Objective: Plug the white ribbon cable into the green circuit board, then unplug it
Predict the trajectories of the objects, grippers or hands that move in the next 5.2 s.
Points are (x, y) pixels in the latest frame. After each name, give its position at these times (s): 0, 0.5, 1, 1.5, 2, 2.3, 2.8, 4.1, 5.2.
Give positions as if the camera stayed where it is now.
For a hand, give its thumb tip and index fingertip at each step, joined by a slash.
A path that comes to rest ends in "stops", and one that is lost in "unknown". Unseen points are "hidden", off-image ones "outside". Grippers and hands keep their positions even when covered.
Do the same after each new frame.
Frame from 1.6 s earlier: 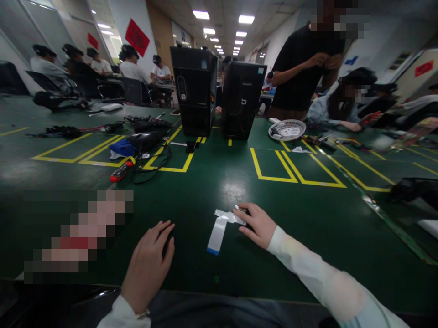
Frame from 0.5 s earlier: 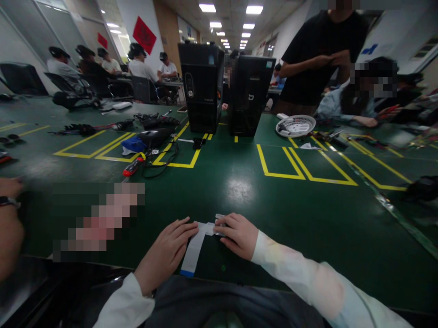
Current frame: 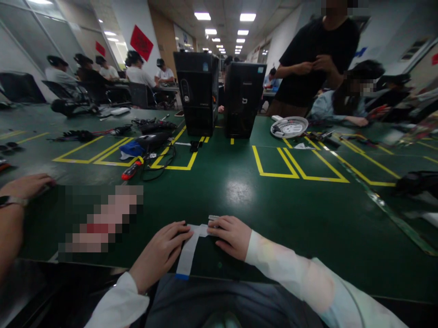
white ribbon cable: (192, 239) (193, 236) (193, 236) (193, 236) (193, 236) (193, 236) (193, 236) (193, 236) (213, 225)
long green circuit board: (374, 197) (374, 197) (371, 196) (356, 203) (358, 206) (343, 199) (301, 195) (218, 190) (221, 191)
left hand: (179, 242)/(194, 234) (177, 243)/(190, 227) (178, 239)/(187, 228) (179, 240)/(185, 228) (180, 240)/(185, 228) (180, 239)/(185, 228) (179, 239)/(185, 228) (179, 240)/(185, 228) (209, 240)/(221, 224)
right hand: (217, 244)/(207, 233) (324, 189)/(333, 182) (360, 202)/(374, 205) (360, 227)/(368, 217) (375, 231)/(393, 238) (361, 227)/(372, 220) (340, 220)/(336, 206) (255, 206)/(251, 197) (251, 206)/(245, 198)

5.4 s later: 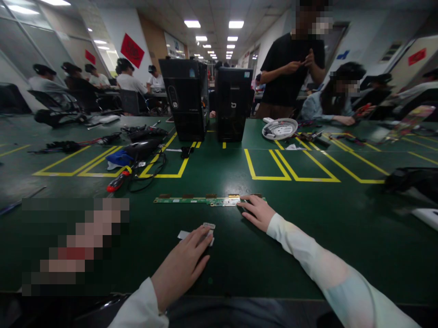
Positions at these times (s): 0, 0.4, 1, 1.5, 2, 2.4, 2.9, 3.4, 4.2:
white ribbon cable: (188, 237) (208, 225) (213, 220) (213, 219) (214, 220) (213, 220) (213, 219) (213, 219) (219, 223)
left hand: (205, 254)/(215, 235) (231, 243)/(235, 225) (238, 231)/(238, 215) (239, 232)/(237, 216) (239, 231)/(238, 216) (238, 230)/(237, 215) (238, 229)/(237, 214) (234, 231)/(236, 217) (232, 226)/(237, 214)

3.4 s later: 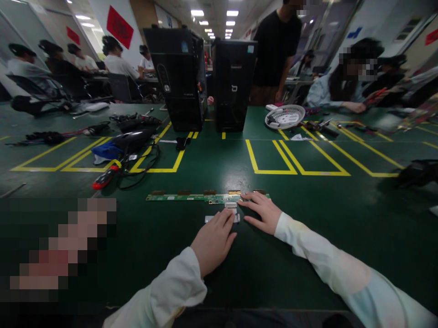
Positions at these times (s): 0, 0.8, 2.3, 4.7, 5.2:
white ribbon cable: (212, 219) (218, 223) (215, 228) hidden (351, 197)
long green circuit board: (209, 198) (207, 198) (207, 202) hidden (380, 193)
left hand: (235, 232)/(237, 216) (233, 227)/(238, 213) (187, 243)/(190, 225) stops
right hand: (246, 217)/(239, 203) (246, 218)/(239, 203) (238, 226)/(227, 210) unknown

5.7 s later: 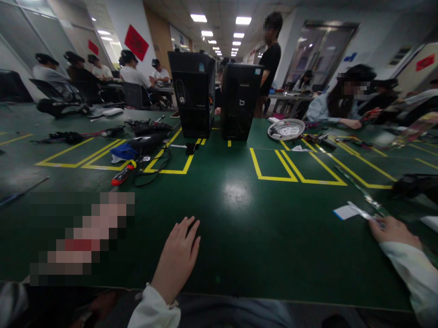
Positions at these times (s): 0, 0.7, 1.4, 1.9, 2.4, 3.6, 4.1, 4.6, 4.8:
white ribbon cable: (351, 210) (255, 214) (193, 241) stops
long green circuit board: (370, 200) (370, 200) (370, 200) (370, 200) (370, 198) (279, 196) (241, 200) (232, 203) (230, 203)
left hand: (199, 237)/(200, 221) (198, 237)/(201, 221) (181, 233)/(186, 218) (182, 233)/(185, 218) (184, 233)/(185, 218) (186, 232)/(185, 218) (188, 233)/(186, 218) (189, 232)/(186, 217) (191, 233)/(191, 216)
right hand: (371, 217)/(373, 220) (278, 218)/(270, 208) (218, 242)/(209, 225) (286, 184)/(288, 176) (363, 202)/(372, 206) (285, 214)/(277, 200) (253, 221)/(245, 204) (255, 216)/(247, 202) (268, 218)/(260, 206)

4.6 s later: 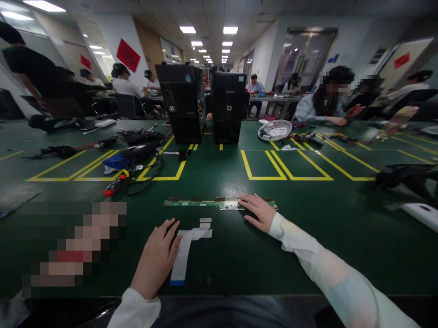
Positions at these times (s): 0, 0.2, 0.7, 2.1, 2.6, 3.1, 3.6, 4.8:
white ribbon cable: (185, 243) (185, 243) (195, 232) (215, 225) (214, 224) (215, 224) (229, 223) (217, 233)
long green circuit board: (220, 204) (218, 204) (211, 206) stops
left hand: (181, 237)/(179, 222) (182, 237)/(183, 220) (219, 251)/(220, 229) (244, 247)/(238, 221) (242, 244)/(237, 219) (243, 244)/(237, 219) (231, 240)/(233, 218) (172, 248)/(172, 229)
right hand: (246, 216)/(238, 203) (258, 217)/(250, 206) (251, 221)/(242, 210) (245, 220)/(237, 211) (246, 220)/(237, 210) (246, 220)/(237, 210) (245, 218)/(237, 210) (236, 234)/(227, 217)

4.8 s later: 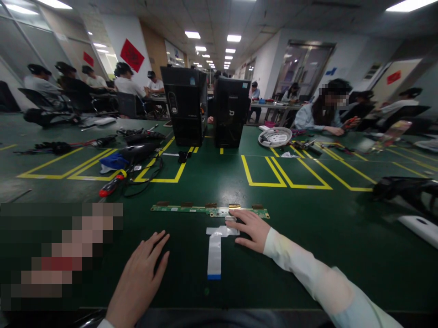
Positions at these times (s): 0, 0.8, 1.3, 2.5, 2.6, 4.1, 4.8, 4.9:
white ribbon cable: (216, 240) (285, 234) (327, 207) (317, 208) (308, 207) (194, 248) stops
long green circuit board: (210, 210) (304, 221) (350, 207) (354, 200) stops
right hand: (236, 242)/(226, 223) (311, 252)/(303, 233) (347, 222)/(350, 217) (333, 215)/(330, 208) (324, 214)/(321, 207) (222, 252)/(214, 224) (347, 204)/(352, 208) (342, 203)/(346, 207)

